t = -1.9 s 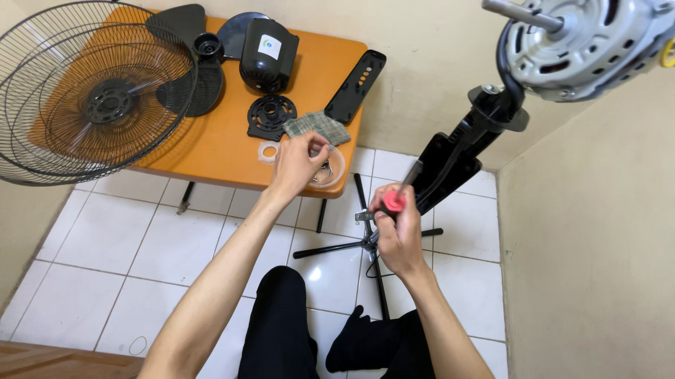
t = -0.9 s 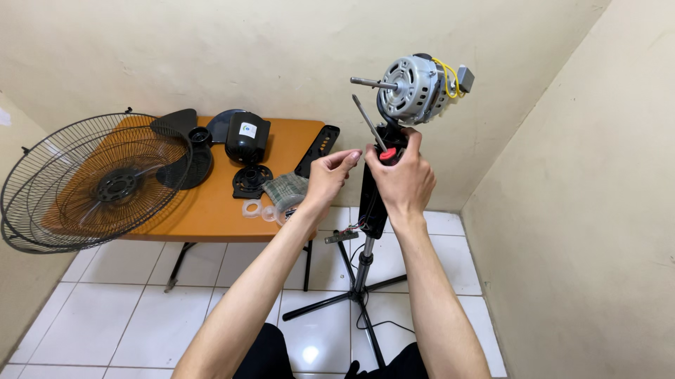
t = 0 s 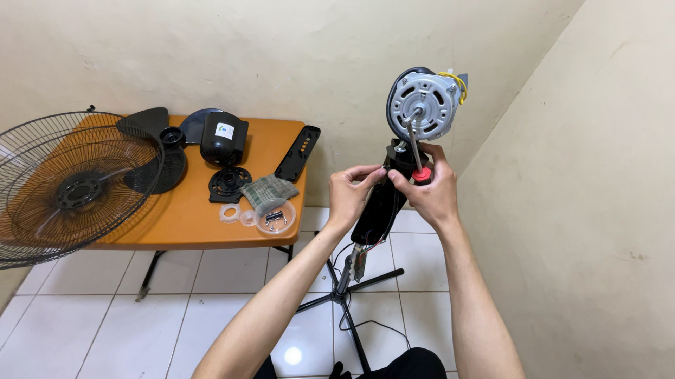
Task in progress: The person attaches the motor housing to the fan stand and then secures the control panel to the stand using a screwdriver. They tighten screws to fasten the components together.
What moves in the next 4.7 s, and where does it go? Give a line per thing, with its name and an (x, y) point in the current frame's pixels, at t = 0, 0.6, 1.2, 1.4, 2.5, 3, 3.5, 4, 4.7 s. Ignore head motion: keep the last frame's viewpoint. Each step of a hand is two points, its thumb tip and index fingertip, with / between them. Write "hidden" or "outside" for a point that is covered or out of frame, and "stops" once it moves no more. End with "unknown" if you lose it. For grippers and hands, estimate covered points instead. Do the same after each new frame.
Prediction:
red and black screwdriver: (421, 174) (418, 174) (455, 222) (442, 248) (413, 281) (409, 269) (409, 270) (406, 267) (410, 277)
fan stand with motor: (385, 202) (388, 202) (363, 226) (349, 237) (320, 268) (319, 273) (320, 265) stops
left hand: (382, 170)/(381, 168) (380, 197)/(382, 166) (390, 214)/(353, 195) (371, 221)/(335, 209) (336, 259)/(300, 244) (335, 260)/(300, 248) (336, 253)/(307, 241) stops
right hand: (391, 172)/(414, 149) (389, 172)/(414, 149) (432, 229)/(449, 211) (442, 264)/(448, 244) (425, 300)/(426, 276) (422, 284)/(421, 263) (419, 279)/(419, 264) (415, 280)/(416, 262) (415, 296)/(424, 271)

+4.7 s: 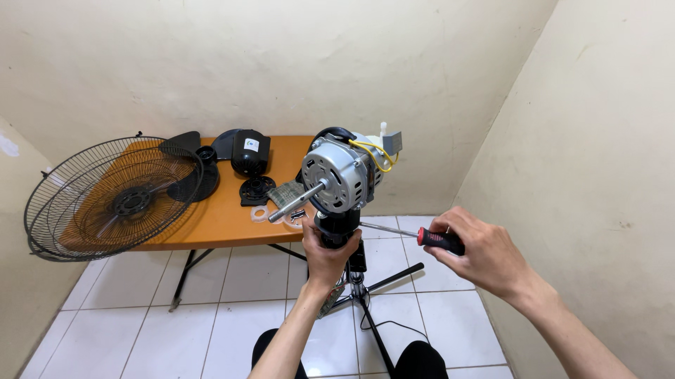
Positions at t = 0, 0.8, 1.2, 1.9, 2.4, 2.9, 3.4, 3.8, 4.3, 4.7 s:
red and black screwdriver: (422, 236) (420, 239) (427, 244) (420, 242) (418, 230) (424, 219) (421, 224) stops
fan stand with motor: (346, 244) (350, 246) (361, 260) (367, 267) (365, 254) (358, 235) (357, 234) (353, 236) (348, 236) (345, 235)
left hand: (360, 233)/(331, 222) (360, 231)/(331, 220) (364, 232)/(334, 221) (365, 212)/(336, 203) (363, 216)/(339, 198) (365, 218)/(336, 205) (364, 219)/(336, 206) (363, 223)/(336, 206) stops
right hand: (427, 249)/(432, 230) (426, 248)/(426, 233) (434, 234)/(436, 231) (418, 246)/(422, 235) (425, 246)/(425, 222) (435, 232)/(439, 216) (429, 240)/(432, 223) (423, 240)/(428, 229) (428, 240)/(436, 227) (420, 241)/(432, 229)

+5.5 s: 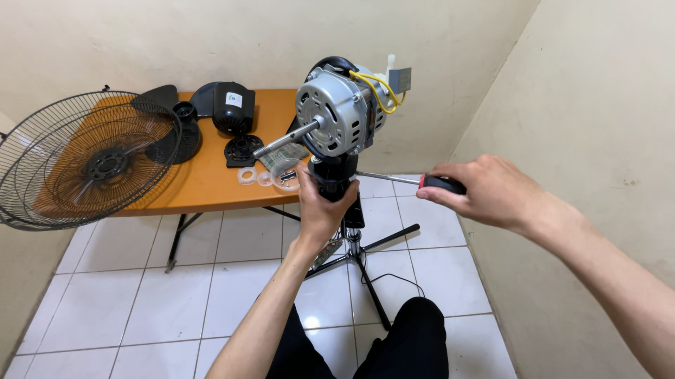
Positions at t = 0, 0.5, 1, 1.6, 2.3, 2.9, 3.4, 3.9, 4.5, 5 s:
red and black screwdriver: (423, 182) (422, 189) (425, 190) (433, 191) (412, 158) (336, 157) (370, 136) (361, 122) (356, 166) (363, 200)
black control panel cover: (293, 126) (293, 126) (293, 126) (293, 126) (293, 126) (293, 126) (293, 126) (357, 100) (350, 129) (352, 173)
fan stand with motor: (344, 196) (345, 193) (350, 188) (383, 148) (397, 136) stops
left hand: (357, 184)/(326, 166) (357, 184)/(327, 172) (366, 175)/(333, 163) (389, 128)/(364, 103) (371, 155)/(356, 125) (305, 177)/(289, 158) (326, 161)/(311, 141) (326, 139)/(313, 131) (316, 195)/(302, 179) (334, 234)/(329, 209)
right hand: (421, 194)/(432, 181) (419, 200)/(433, 198) (423, 204)/(429, 206) (426, 198)/(423, 197) (404, 167)/(410, 161) (331, 163)/(334, 163) (366, 134)/(359, 145) (347, 127)/(348, 137) (335, 170)/(338, 165) (331, 219)/(347, 186)

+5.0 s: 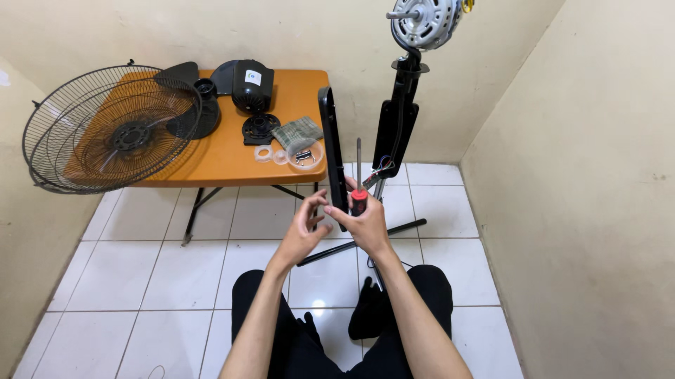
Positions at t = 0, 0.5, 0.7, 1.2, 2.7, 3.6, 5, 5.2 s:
red and black screwdriver: (360, 194) (357, 224) (334, 252) (387, 217) (373, 200) (366, 201) stops
black control panel cover: (333, 158) (330, 186) (290, 204) (332, 201) (329, 200) (332, 200) (343, 201) (341, 200)
wired push-button switch block: (370, 181) (370, 181) (370, 181) (370, 181) (359, 173) (351, 172) (351, 167) (350, 166)
left hand: (331, 226)/(328, 202) (340, 218)/(340, 192) (307, 245)/(304, 214) (339, 212)/(325, 190) (329, 205)/(332, 206) (320, 193)/(336, 195) (335, 201)/(342, 192) (335, 202)/(338, 191)
right hand: (327, 210)/(345, 180) (324, 244)/(337, 208) (309, 273)/(322, 224) (373, 213)/(368, 212) (352, 204)/(358, 191) (349, 201)/(350, 196) stops

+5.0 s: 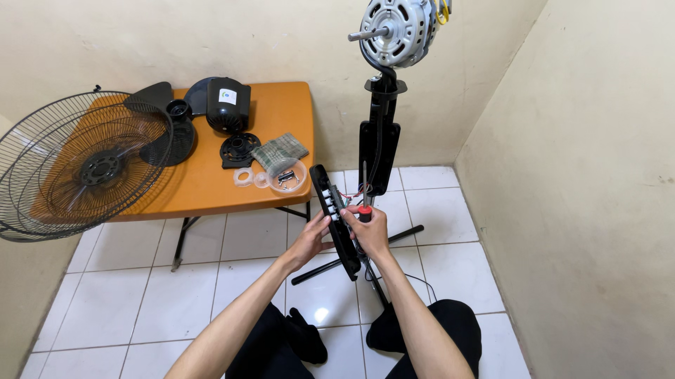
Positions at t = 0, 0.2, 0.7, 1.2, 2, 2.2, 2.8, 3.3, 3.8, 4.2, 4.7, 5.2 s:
red and black screwdriver: (365, 211) (365, 211) (364, 212) (363, 212) (362, 212) (359, 214) (359, 218) (356, 219) (380, 213) stops
black control panel cover: (335, 222) (334, 221) (334, 221) (336, 222) (336, 220) (337, 219) (337, 216) (339, 216) (349, 217) (354, 219) stops
wired push-button switch block: (335, 203) (334, 203) (334, 203) (334, 202) (334, 202) (332, 203) (333, 203) (333, 206) (347, 203) (353, 204) (355, 206) (358, 207)
left hand: (329, 217)/(337, 204) (329, 218)/(333, 203) (328, 219)/(321, 198) (326, 219)/(326, 202) (330, 219)/(332, 201) (330, 219)/(322, 196) (321, 213)/(327, 194) (326, 210)/(326, 191) (341, 202)/(344, 191) (346, 207)/(346, 196) stops
right hand: (343, 211)/(344, 213) (342, 212)/(344, 211) (342, 213)/(343, 204) (341, 211)/(344, 206) (342, 213)/(342, 207) (343, 215)/(340, 208) (340, 220)/(341, 205) (335, 223)/(346, 205) (358, 216)/(359, 206) (360, 219)/(360, 213) stops

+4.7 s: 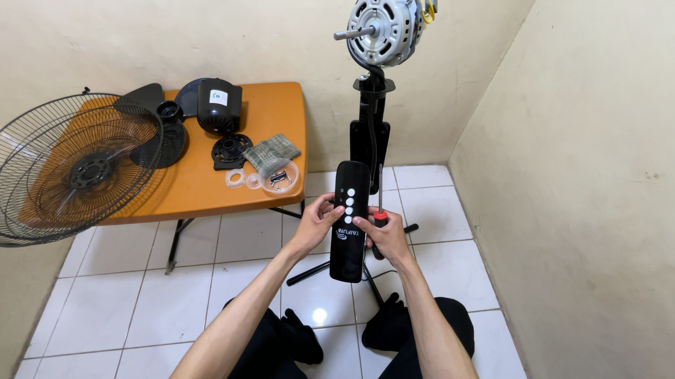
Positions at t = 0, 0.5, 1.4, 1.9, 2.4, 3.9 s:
red and black screwdriver: (380, 215) (377, 215) (377, 205) (380, 203) (376, 213) (402, 215)
wired push-button switch block: (349, 205) (353, 206) (356, 210) (358, 212) (357, 210) (359, 220)
left hand: (342, 209)/(342, 197) (344, 209)/(344, 197) (349, 213)/(347, 196) (351, 215)/(347, 197) (349, 212)/(346, 196) (347, 224)/(355, 205)
right hand: (354, 219)/(354, 213) (350, 221)/(358, 210) (357, 201)/(362, 206) (361, 201)/(367, 211) (353, 223)/(358, 217) (379, 215)/(384, 205)

